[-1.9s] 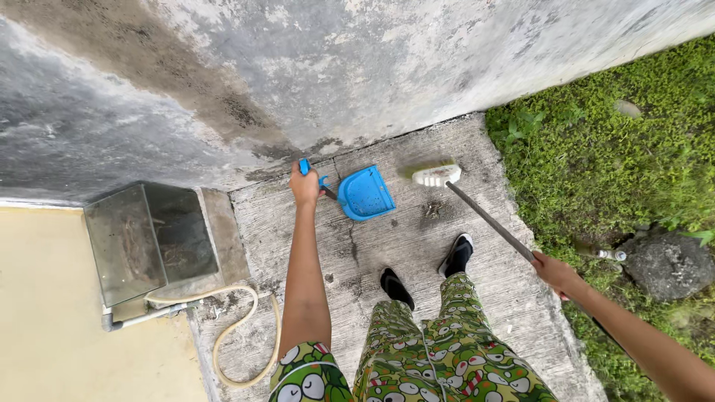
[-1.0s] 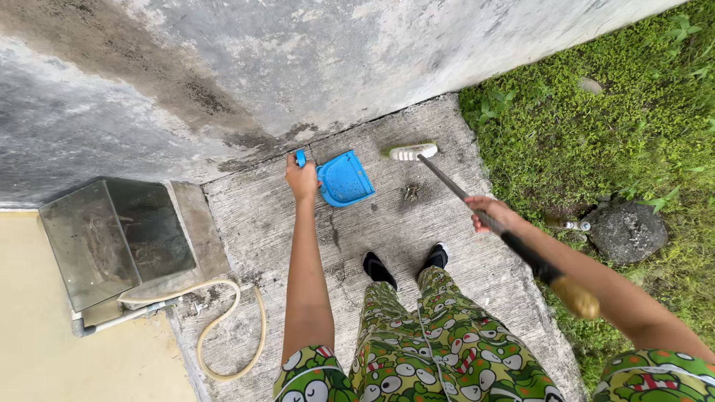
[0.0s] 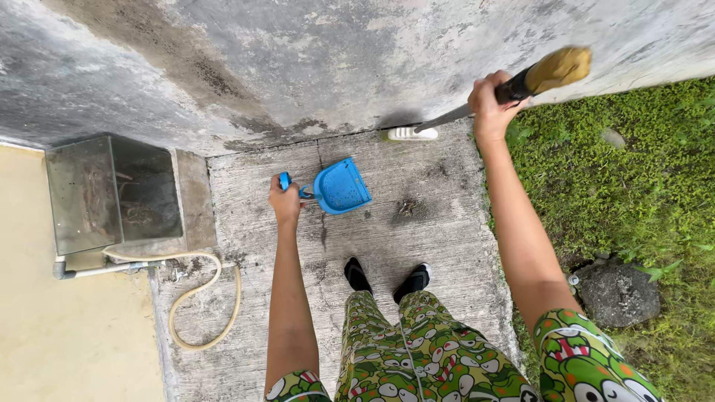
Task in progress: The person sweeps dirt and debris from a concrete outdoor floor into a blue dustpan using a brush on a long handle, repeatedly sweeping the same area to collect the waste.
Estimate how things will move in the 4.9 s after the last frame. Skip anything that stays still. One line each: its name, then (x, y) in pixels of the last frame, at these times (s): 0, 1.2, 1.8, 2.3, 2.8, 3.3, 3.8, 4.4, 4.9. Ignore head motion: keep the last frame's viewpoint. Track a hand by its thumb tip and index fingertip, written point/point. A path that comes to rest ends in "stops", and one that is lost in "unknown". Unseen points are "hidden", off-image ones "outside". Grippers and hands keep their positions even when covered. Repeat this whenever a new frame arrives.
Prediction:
blue long-handled dustpan: (340, 186) (332, 184) (329, 188) (328, 191) (326, 192) (332, 196) (336, 199) (335, 202) (323, 199)
long-handled broom with white head: (456, 114) (440, 170) (435, 167) (473, 148) (478, 190) (489, 189) (426, 207) (398, 199) (417, 178)
left hand: (293, 185)/(289, 178) (279, 174)/(275, 172) (282, 176)/(277, 174) (282, 178)/(277, 174) (284, 178)/(280, 174) (296, 180)/(293, 171) (312, 176)/(311, 165) (319, 174)/(316, 161) (296, 175)/(298, 166)
right hand: (484, 83)/(492, 96) (472, 167)/(468, 183) (468, 153)/(462, 170) (525, 137)/(516, 151) (529, 182)/(520, 195) (541, 163)/(537, 186) (414, 187)/(428, 192) (436, 173)/(437, 200) (394, 169)/(406, 186)

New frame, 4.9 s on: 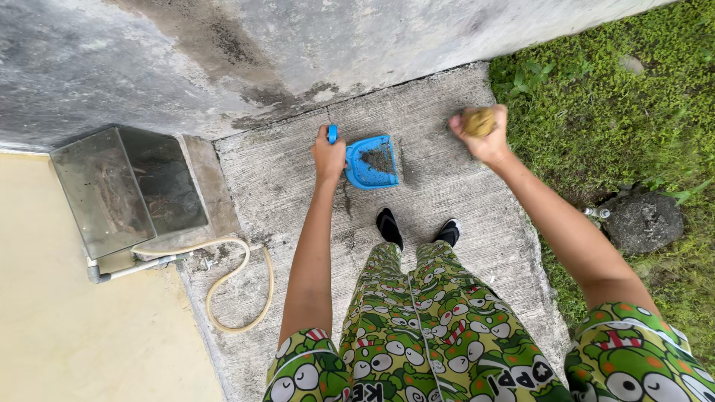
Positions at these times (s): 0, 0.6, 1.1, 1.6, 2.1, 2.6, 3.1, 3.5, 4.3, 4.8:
blue long-handled dustpan: (370, 162) (367, 160) (364, 158) (359, 162) (361, 166) (346, 175) (352, 181) (349, 182) (331, 165) (338, 138)
long-handled broom with white head: (478, 123) (420, 134) (476, 131) (400, 133) (493, 137) (412, 141) (466, 168) (504, 192) (417, 121) (473, 81)
left hand: (338, 140)/(338, 130) (344, 135)/(342, 126) (324, 140)/(323, 135) (328, 134)/(329, 127) (313, 136)/(314, 128) (301, 147)/(301, 143) (304, 152)/(306, 145) (304, 154)/(304, 149) (301, 139)/(299, 130) (299, 127)/(298, 121)
right hand: (451, 117)/(465, 134) (437, 101)/(440, 128) (460, 108)/(482, 96) (412, 100)/(417, 123) (515, 88)/(513, 120) (388, 137)/(395, 141) (526, 131)/(507, 162) (531, 135)/(527, 159) (469, 74)/(464, 107) (454, 76)/(463, 91)

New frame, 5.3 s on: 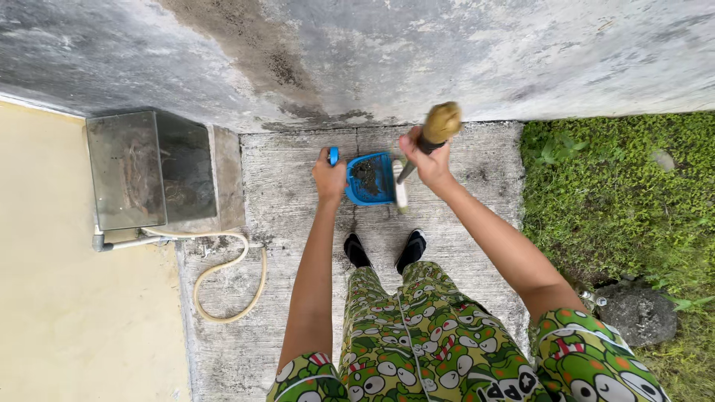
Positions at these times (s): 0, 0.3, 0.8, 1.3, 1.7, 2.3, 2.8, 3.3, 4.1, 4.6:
blue long-handled dustpan: (368, 179) (370, 179) (340, 172) (326, 176) (320, 171) (296, 177) (296, 175) (296, 171) (296, 172) (279, 199)
long-handled broom with white head: (409, 168) (492, 146) (468, 122) (338, 146) (415, 139) (308, 153) (375, 137) (414, 103) (332, 142) (434, 153)
left hand: (338, 161)/(338, 152) (326, 160)/(326, 152) (295, 154)/(296, 148) (288, 156)/(289, 147) (267, 158)/(266, 150) (259, 158)/(259, 147) (255, 153)/(254, 143) (266, 149)/(264, 145) (258, 153)/(260, 145) (236, 191)/(236, 181)
right hand: (405, 140)/(413, 150) (543, 89)/(537, 122) (446, 121)/(450, 121) (333, 127)/(350, 145) (435, 83)/(444, 120) (287, 156)/(298, 159) (411, 75)/(422, 113) (392, 101)/(399, 97) (341, 96)/(364, 128) (415, 150)/(424, 152)

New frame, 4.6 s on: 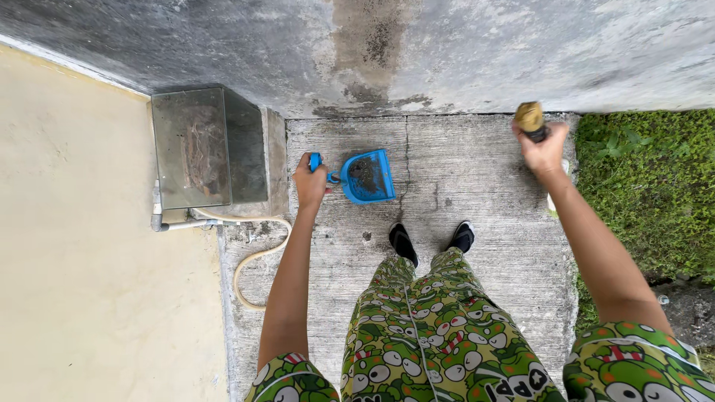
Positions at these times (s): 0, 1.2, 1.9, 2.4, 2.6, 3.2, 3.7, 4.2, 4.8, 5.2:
blue long-handled dustpan: (365, 178) (380, 222) (360, 231) (347, 228) (337, 228) (317, 240) (301, 272) (316, 282) (356, 265) (372, 267)
long-handled broom with white head: (537, 132) (603, 225) (414, 232) (458, 229) (473, 222) (390, 221) (295, 192) (383, 199) (423, 163) (502, 171)
left hand: (322, 168)/(322, 158) (318, 215)/(315, 207) (316, 222)/(315, 214) (289, 223)/(287, 214) (277, 225)/(274, 219) (257, 257)/(253, 253) (245, 307)/(240, 301) (249, 335)/(246, 324) (280, 327)/(274, 313) (290, 325)/(285, 311)
right hand: (516, 129)/(525, 131) (643, 160)/(639, 187) (407, 172)/(414, 184) (496, 169)/(497, 206) (479, 160)/(486, 184) (375, 167)/(387, 177) (299, 155)/(313, 169) (381, 166)/(387, 178) (453, 143)/(460, 157) (536, 119)/(545, 131)

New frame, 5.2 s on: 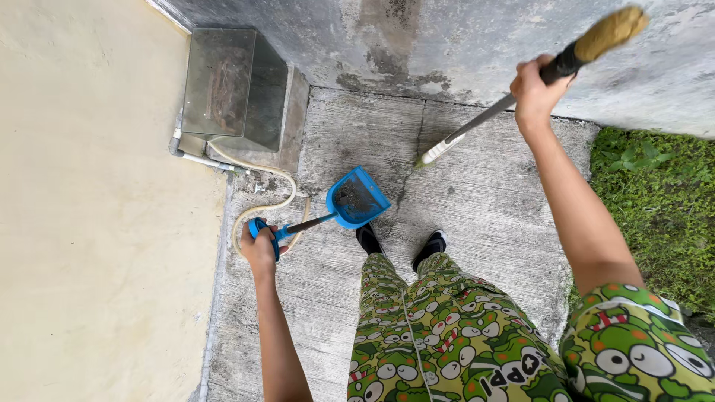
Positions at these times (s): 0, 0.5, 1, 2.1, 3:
blue long-handled dustpan: (354, 200) (363, 206) (396, 199) (350, 231) (389, 267)
long-handled broom with white head: (488, 114) (516, 132) (595, 107) (426, 175) (552, 211)
left hand: (267, 233)/(265, 220) (283, 233)/(281, 220) (296, 216)/(297, 204) (253, 260)/(255, 245) (286, 320)/(283, 306)
right hand: (526, 62)/(532, 72) (554, 121)/(556, 139) (694, 70)/(697, 77) (432, 150)/(440, 159) (592, 188)/(601, 206)

